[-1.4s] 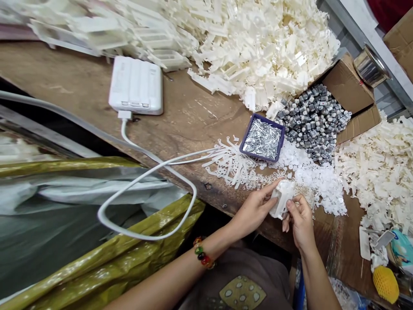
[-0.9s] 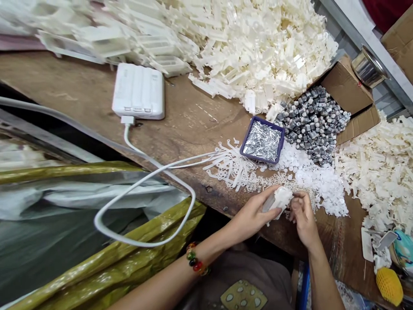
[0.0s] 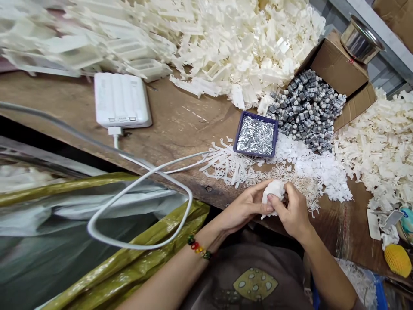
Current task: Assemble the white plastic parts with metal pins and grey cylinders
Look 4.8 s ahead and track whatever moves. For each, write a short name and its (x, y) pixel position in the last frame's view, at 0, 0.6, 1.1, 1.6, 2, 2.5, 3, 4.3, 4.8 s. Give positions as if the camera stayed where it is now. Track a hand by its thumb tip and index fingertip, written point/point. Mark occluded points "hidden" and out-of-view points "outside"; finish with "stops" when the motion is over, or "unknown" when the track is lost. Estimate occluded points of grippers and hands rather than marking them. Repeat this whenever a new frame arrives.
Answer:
white plastic assembly: (273, 195) (266, 193) (270, 192) (220, 185) (107, 219) hidden hidden hidden hidden
white plastic housing: hidden hidden hidden hidden (231, 93) (229, 195) (256, 199) (261, 198) (262, 197)
metal pins: hidden hidden hidden hidden hidden hidden hidden (262, 141) (272, 180)
left hand: (274, 209)/(281, 183) (269, 201)/(274, 183) (274, 192)/(277, 179) (230, 192)/(226, 174) (114, 224)/(114, 206) (234, 176)/(238, 169) (263, 198)/(265, 192) (267, 194)/(269, 188) (268, 194)/(269, 187)
right hand: (270, 195)/(278, 198) (268, 201)/(270, 198) (275, 183)/(279, 188) (275, 143)/(273, 147) (233, 98)/(237, 99) (243, 196)/(243, 192) (260, 142)/(259, 144) (257, 136)/(262, 139) (270, 179)/(273, 181)

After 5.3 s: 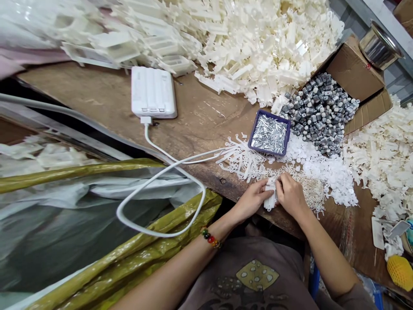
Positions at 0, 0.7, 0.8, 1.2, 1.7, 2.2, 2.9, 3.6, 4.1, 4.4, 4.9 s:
right hand: (278, 182)/(276, 186) (283, 182)/(282, 186) (283, 182)/(283, 186) (281, 183)/(280, 187) (280, 177)/(278, 183) (281, 166)/(277, 161) (273, 164)/(269, 159) (283, 165)/(279, 160) (284, 163)/(279, 159) (277, 161)/(275, 161) (275, 165)/(274, 165)

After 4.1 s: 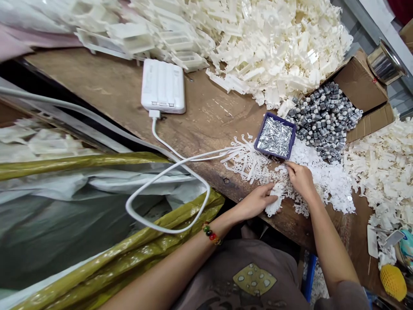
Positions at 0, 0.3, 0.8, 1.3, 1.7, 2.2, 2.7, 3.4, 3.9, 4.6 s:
white plastic housing: (274, 200) (275, 200) (275, 200) (275, 198) (277, 201) (284, 204) (285, 202) (298, 208) (295, 208) (293, 192)
left hand: (280, 199)/(281, 197) (280, 199)/(281, 197) (280, 198)/(279, 197) (278, 196)/(282, 189) (286, 200)/(286, 194) (289, 203)/(290, 193) (291, 201)/(290, 192) (304, 209)/(304, 195) (301, 208)/(304, 195) (300, 193)/(298, 181)
right hand: (288, 167)/(283, 163) (281, 165)/(278, 165) (279, 168)/(277, 168) (284, 191)/(283, 193) (302, 175)/(299, 175) (295, 194)/(295, 197) (313, 194)/(309, 193) (329, 199)/(329, 198) (301, 201)/(296, 202) (322, 148)/(323, 144)

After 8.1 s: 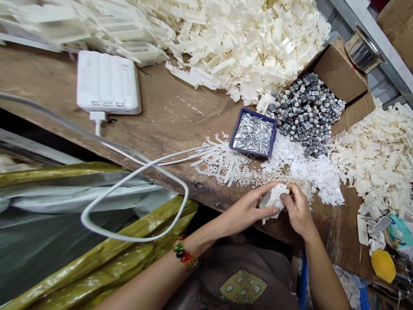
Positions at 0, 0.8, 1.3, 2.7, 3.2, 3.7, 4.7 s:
white plastic housing: (274, 201) (267, 202) (273, 200) (72, 219) hidden hidden hidden
white plastic housing: hidden hidden hidden hidden (187, 98) (224, 190) (254, 201)
metal pins: hidden hidden hidden hidden hidden (259, 143) (264, 183)
left hand: (279, 208)/(285, 184) (272, 207)/(280, 189) (278, 208)/(279, 185) (71, 228)/(92, 198) (190, 201)/(202, 185) (234, 178)/(237, 165) (263, 196)/(263, 194)
right hand: (280, 195)/(281, 195) (279, 194)/(281, 201) (277, 192)/(283, 199) (224, 91)/(221, 90) (197, 97)/(200, 98) (251, 151)/(249, 151) (265, 185)/(266, 186)

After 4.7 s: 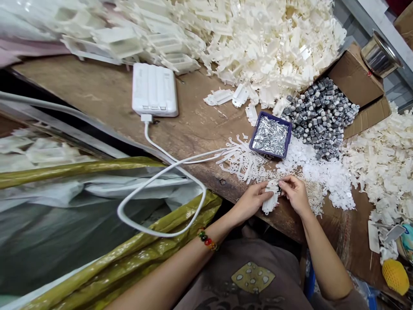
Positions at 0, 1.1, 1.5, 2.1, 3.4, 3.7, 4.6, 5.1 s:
white plastic housing: (270, 197) (270, 198) (270, 198) (271, 199) (274, 198) (286, 202) stops
left hand: (278, 194)/(278, 191) (278, 195)/(279, 191) (279, 195)/(276, 193) (277, 196)/(277, 194) (282, 197)/(280, 190) (294, 201)/(292, 197) (294, 198)/(293, 190) (293, 199)/(293, 189)
right hand: (280, 183)/(280, 184) (285, 185)/(284, 189) (281, 189)/(279, 196) (283, 154)/(284, 159) (301, 173)/(297, 179) (302, 162)/(300, 162) (296, 195)/(291, 195) (304, 193)/(300, 191)

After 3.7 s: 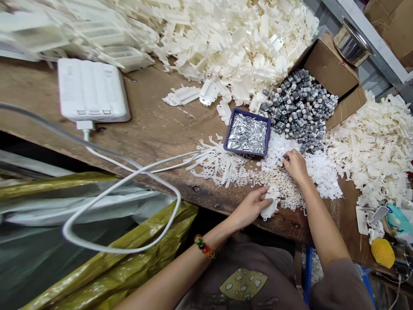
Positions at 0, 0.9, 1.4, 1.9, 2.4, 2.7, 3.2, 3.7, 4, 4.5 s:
white plastic housing: (270, 202) (272, 200) (271, 201) (283, 200) (278, 198) (279, 194) (277, 179) (278, 183) (282, 190) (284, 186)
grey cylinder: hidden hidden hidden hidden hidden (301, 150) (295, 164) (283, 183) (286, 198) (290, 187)
left hand: (278, 200)/(276, 196) (277, 197)/(278, 189) (277, 198)/(277, 188) (286, 202)/(287, 187) (282, 198)/(285, 183) (283, 195)/(286, 181) (282, 182)/(281, 167) (283, 184)/(281, 173) (291, 191)/(290, 181) (287, 190)/(287, 172)
right hand: (285, 159)/(284, 159) (279, 194)/(274, 194) (289, 191)/(284, 189) (301, 186)/(299, 188) (298, 178)/(292, 178) (302, 151)/(301, 149) (295, 164)/(296, 164) (307, 176)/(302, 176) (338, 162)/(336, 160) (315, 177)/(314, 170)

